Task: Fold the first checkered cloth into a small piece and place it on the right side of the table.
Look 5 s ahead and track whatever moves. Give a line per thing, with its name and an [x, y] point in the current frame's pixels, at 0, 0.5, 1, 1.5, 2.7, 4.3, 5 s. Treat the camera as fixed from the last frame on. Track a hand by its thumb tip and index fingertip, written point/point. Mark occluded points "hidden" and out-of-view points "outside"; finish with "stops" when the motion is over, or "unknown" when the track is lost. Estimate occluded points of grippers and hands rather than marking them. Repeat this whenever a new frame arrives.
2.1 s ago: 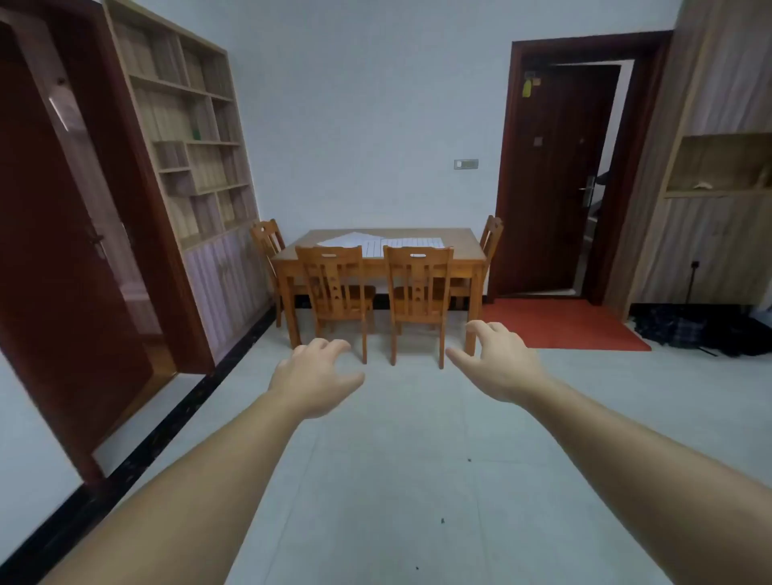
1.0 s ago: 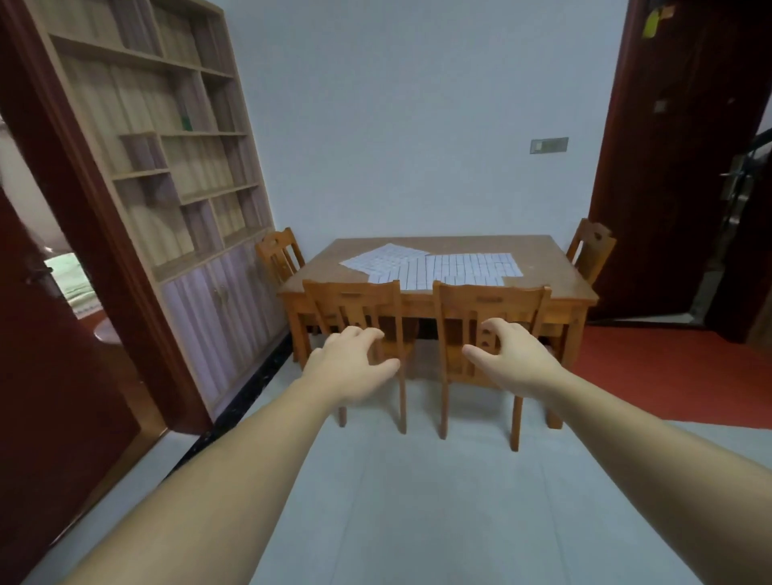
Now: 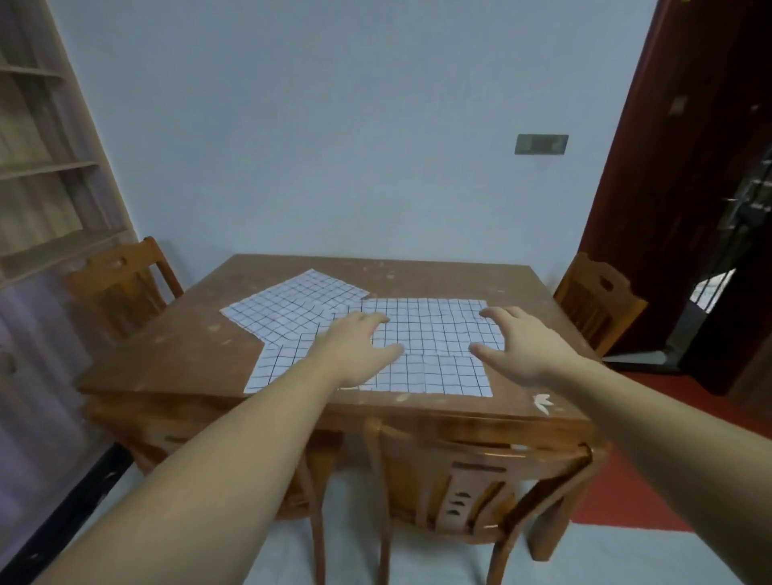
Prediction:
white checkered cloth: [432, 326] [432, 326] [432, 326] [432, 326] [443, 309] [408, 334] [434, 357]
left hand: [402, 342]/[388, 313] [429, 289]/[418, 279] [436, 333]/[428, 326] [438, 345]/[430, 338] [433, 299]/[435, 297] [386, 283]/[390, 288] [406, 341]/[403, 349]
right hand: [469, 340]/[480, 306] [464, 287]/[471, 274] [457, 334]/[464, 325] [453, 345]/[460, 342] [469, 309]/[464, 304] [436, 307]/[441, 309] [465, 350]/[467, 354]

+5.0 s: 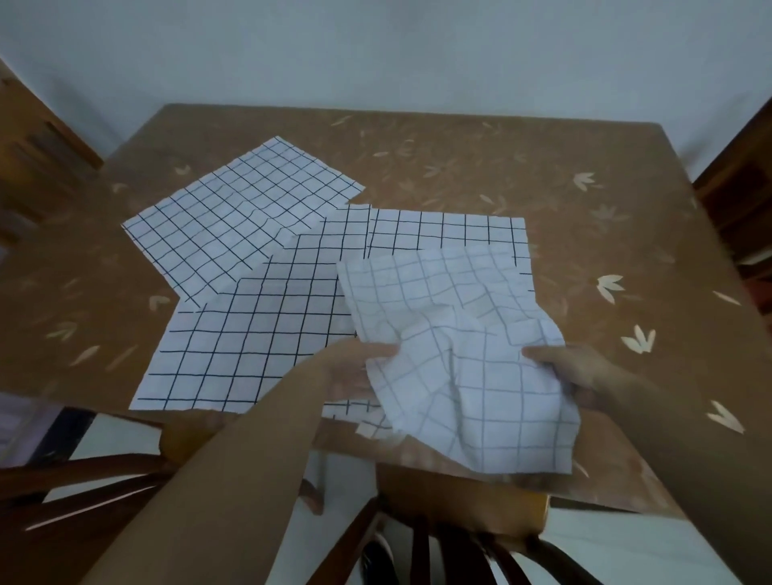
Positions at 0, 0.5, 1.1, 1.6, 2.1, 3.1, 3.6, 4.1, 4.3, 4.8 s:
white checkered cloth: [458, 350] [455, 352] [457, 358] [464, 337] [476, 329] [460, 350] [462, 348] [464, 333] [462, 340] [462, 343]
left hand: [401, 349]/[398, 352] [369, 343]/[350, 304] [427, 503]/[418, 412] [377, 405]/[383, 405] [375, 335]/[368, 333] [389, 349]/[356, 321] [388, 341]/[362, 317] [381, 324]/[365, 284] [380, 339]/[364, 295] [377, 336]/[364, 298]
right hand: [520, 359]/[523, 360] [541, 362]/[566, 339] [480, 496]/[454, 423] [526, 424]/[535, 439] [582, 343]/[574, 329] [550, 325]/[536, 348] [536, 337]/[538, 349] [543, 307]/[541, 315] [536, 322]/[543, 334] [547, 335]/[549, 350]

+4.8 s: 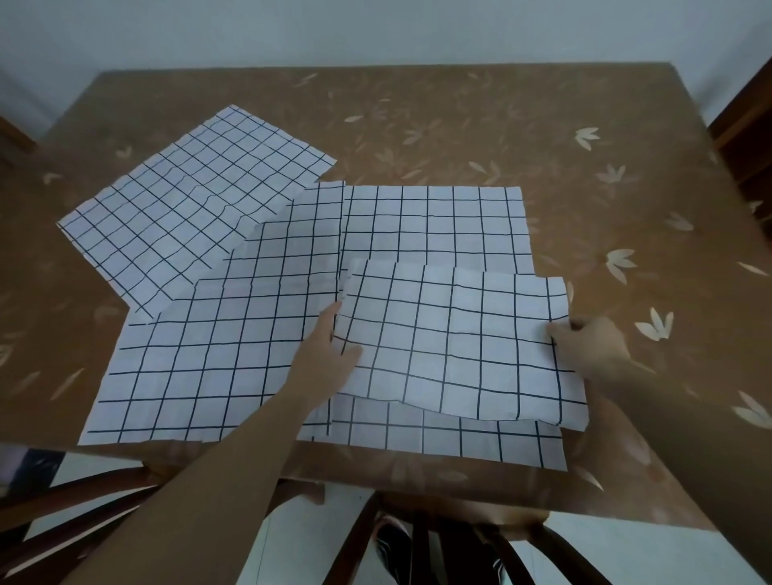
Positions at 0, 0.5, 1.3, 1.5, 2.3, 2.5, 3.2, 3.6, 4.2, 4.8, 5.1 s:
white checkered cloth: [456, 343] [453, 339] [446, 341] [449, 341] [483, 359] [499, 312] [475, 409] [491, 386] [535, 323] [576, 353] [540, 331]
left hand: [358, 341]/[340, 297] [406, 344]/[401, 304] [441, 397]/[441, 352] [453, 406]/[448, 357] [438, 362]/[436, 371] [458, 309]/[457, 335] [391, 349]/[397, 361] [394, 325]/[402, 348] [457, 261]/[443, 271] [479, 327]/[460, 339] [502, 257]/[433, 252]
right hand: [553, 326]/[554, 343] [501, 331]/[528, 294] [494, 406]/[498, 354] [491, 426]/[490, 406] [556, 429]/[532, 326] [581, 304]/[601, 247] [515, 352]/[518, 332] [570, 315]/[571, 308] [653, 299]/[656, 288] [610, 257]/[599, 278] [618, 263]/[598, 252]

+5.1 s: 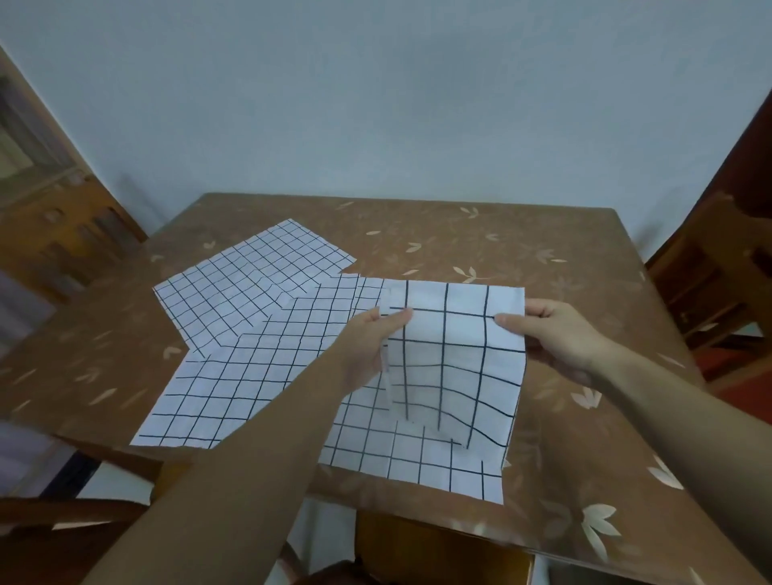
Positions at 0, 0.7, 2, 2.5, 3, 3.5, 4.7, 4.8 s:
white checkered cloth: [454, 362] [471, 352] [471, 441] [480, 383] [487, 412] [462, 406] [495, 385] [492, 375]
left hand: [421, 310]/[398, 314] [441, 318]/[440, 324] [423, 430]/[420, 408] [434, 369]/[432, 352] [475, 381]/[465, 391] [465, 369]/[462, 375] [457, 409]/[442, 414] [455, 396]/[447, 398]
right hand: [495, 321]/[485, 315] [493, 309]/[493, 307] [511, 427]/[524, 407] [532, 378]/[533, 373] [502, 356]/[509, 371] [511, 374]/[506, 383] [526, 324]/[516, 334] [520, 339]/[503, 356]

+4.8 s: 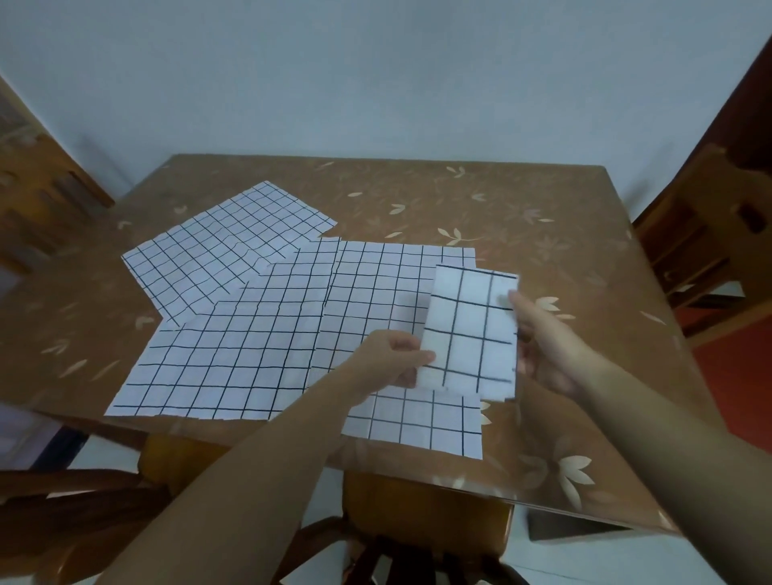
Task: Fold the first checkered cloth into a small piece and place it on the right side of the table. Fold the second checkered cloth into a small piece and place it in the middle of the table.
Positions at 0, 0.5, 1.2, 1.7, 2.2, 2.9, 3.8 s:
white checkered cloth: [470, 333] [495, 355] outside outside [700, 303] [594, 242] [596, 245]
left hand: [434, 357]/[426, 359] [461, 340]/[459, 360] [770, 447]/[761, 481] outside [685, 301]/[680, 298] [590, 252]/[571, 236] [604, 332]/[542, 321]
right hand: [501, 297]/[485, 315] [532, 365]/[525, 386] outside outside [751, 297]/[755, 310] [620, 250]/[616, 245] [632, 295]/[623, 296]

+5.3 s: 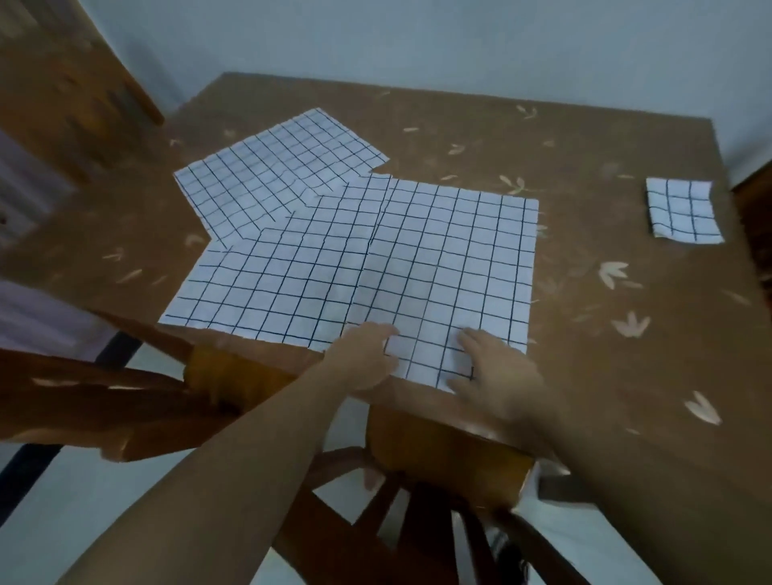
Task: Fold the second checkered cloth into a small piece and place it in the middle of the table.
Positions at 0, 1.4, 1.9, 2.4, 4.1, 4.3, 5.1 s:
white checkered cloth: [440, 275] [477, 292] [475, 306] [474, 319] [466, 318] [466, 318] [479, 306]
left hand: [396, 354]/[398, 326] [440, 345]/[448, 339] unknown
right hand: [445, 370]/[456, 327] [515, 360]/[532, 315] unknown

